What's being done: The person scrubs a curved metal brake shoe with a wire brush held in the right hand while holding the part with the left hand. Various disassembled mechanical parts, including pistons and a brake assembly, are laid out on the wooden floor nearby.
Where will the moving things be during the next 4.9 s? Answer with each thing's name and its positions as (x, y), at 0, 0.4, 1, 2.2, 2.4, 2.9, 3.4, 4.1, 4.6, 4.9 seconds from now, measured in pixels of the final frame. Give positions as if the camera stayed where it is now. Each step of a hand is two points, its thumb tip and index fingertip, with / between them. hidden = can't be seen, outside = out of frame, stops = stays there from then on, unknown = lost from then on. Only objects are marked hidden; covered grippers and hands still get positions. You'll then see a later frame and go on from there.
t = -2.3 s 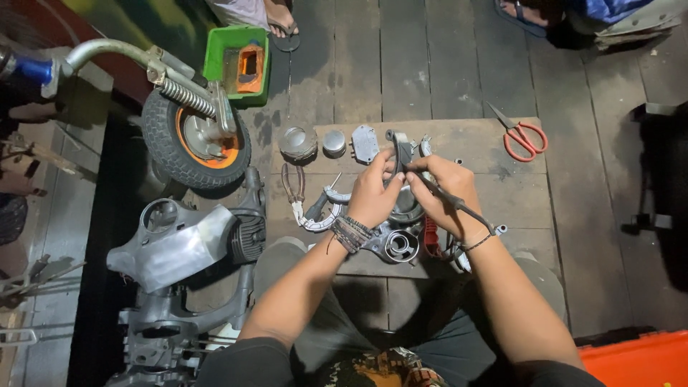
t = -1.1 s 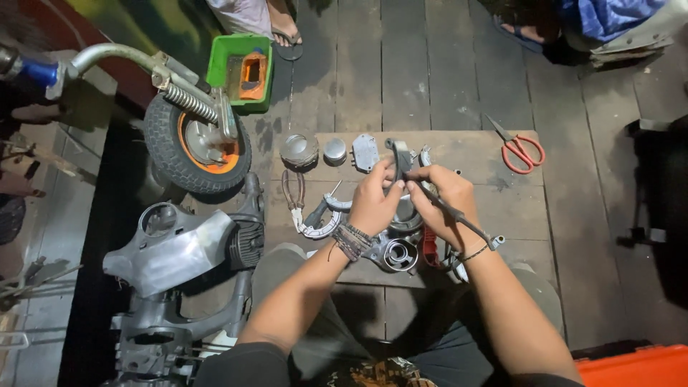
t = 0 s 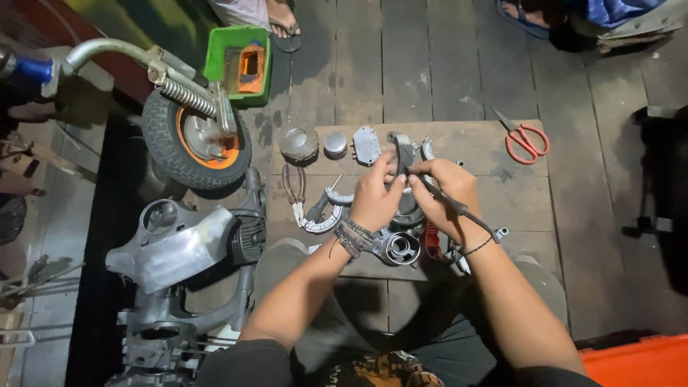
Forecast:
left hand: (402, 177)/(394, 154) (402, 175)/(389, 153) (407, 181)/(397, 159) (401, 178)/(393, 156) (409, 189)/(409, 165) (399, 176)/(392, 152) (397, 173)/(390, 151) (404, 178)/(397, 155) (403, 180)/(397, 158) (397, 176)/(389, 155)

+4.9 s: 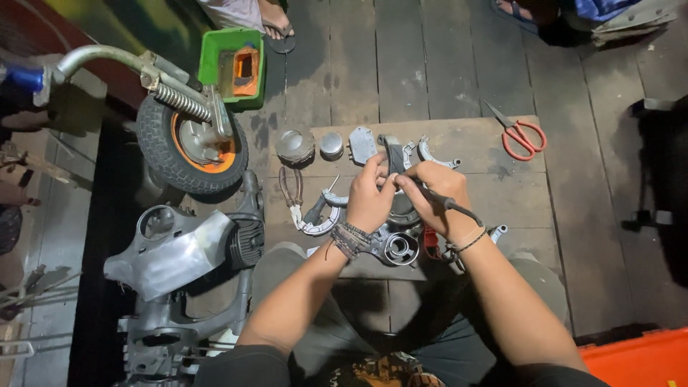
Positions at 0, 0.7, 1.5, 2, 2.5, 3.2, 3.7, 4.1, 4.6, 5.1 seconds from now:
curved metal brake shoe with dark lining: (394, 161) (397, 163) (398, 163) (399, 165) (399, 165) (403, 163) (405, 167) (401, 167) (407, 179) (408, 175)
long dark-handled wire brush: (444, 201) (444, 204) (443, 204) (441, 208) (443, 207) (448, 201) (448, 203) (446, 208) (447, 206) (451, 217)
left hand: (392, 177)/(384, 156) (395, 182)/(386, 159) (397, 180)/(387, 159) (396, 182)/(388, 161) (397, 183)/(391, 161) (399, 182)/(392, 163) (397, 185)/(395, 164) (397, 185)/(390, 166) (404, 195)/(406, 179) (405, 193)/(399, 176)
right hand: (401, 177)/(402, 181) (400, 176)/(404, 178) (401, 178)/(404, 180) (400, 182)/(403, 180) (401, 182)/(404, 182) (405, 173)/(409, 178) (405, 173)/(412, 180) (401, 180)/(410, 181) (406, 176)/(412, 180) (411, 193)/(417, 199)

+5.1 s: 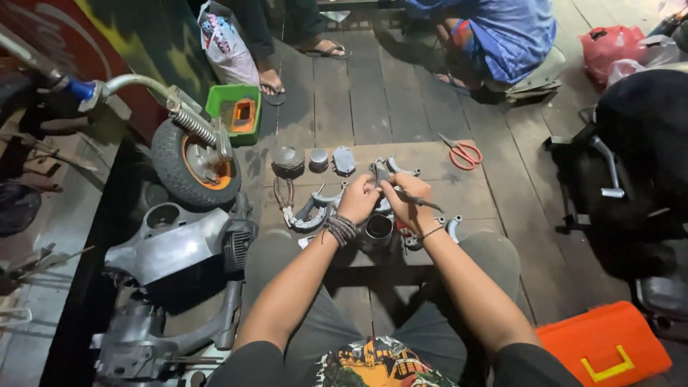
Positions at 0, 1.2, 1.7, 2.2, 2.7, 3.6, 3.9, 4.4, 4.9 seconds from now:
curved metal brake shoe with dark lining: (382, 178) (382, 177) (382, 179) (377, 176) (382, 183) (371, 171) (370, 169) (366, 163) (350, 148)
long dark-handled wire brush: (415, 200) (413, 201) (412, 208) (409, 206) (414, 194) (411, 180) (410, 184) (408, 187) (408, 190)
left hand: (379, 192)/(374, 181) (378, 190)/(374, 177) (378, 190)/(374, 179) (375, 188)/(370, 176) (377, 194)/(377, 182) (369, 181)/(365, 171) (370, 182)/(364, 166) (367, 177)/(358, 161) (346, 159)/(338, 140)
right hand: (383, 182)/(388, 188) (382, 177)/(385, 185) (382, 183)/(387, 186) (378, 183)/(384, 189) (387, 174)/(389, 186) (374, 163)/(378, 166) (381, 170)/(377, 165) (380, 173)/(376, 170) (377, 168)/(373, 166)

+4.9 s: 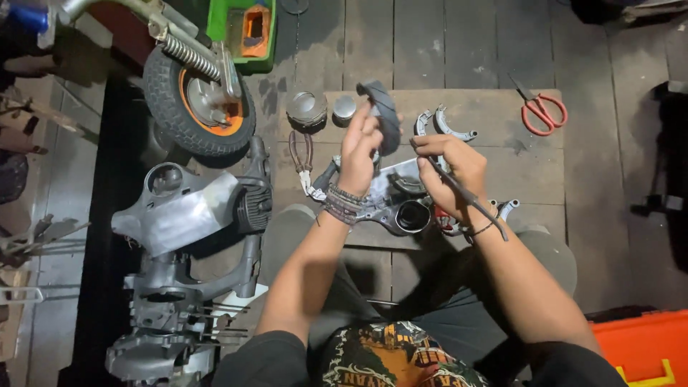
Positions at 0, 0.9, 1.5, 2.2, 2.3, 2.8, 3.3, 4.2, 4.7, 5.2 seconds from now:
curved metal brake shoe with dark lining: (385, 116) (412, 146) (413, 151) (415, 153) (414, 152) (412, 156) (408, 150) (409, 147) (413, 149) (414, 154)
left hand: (378, 132)/(370, 103) (403, 169)/(403, 139) (403, 174)/(409, 144) (404, 177)/(409, 146) (402, 174)/(408, 145) (400, 174)/(406, 146) (397, 173)/(399, 143) (399, 170)/(399, 141) (403, 172)/(406, 144) (405, 175)/(409, 146)

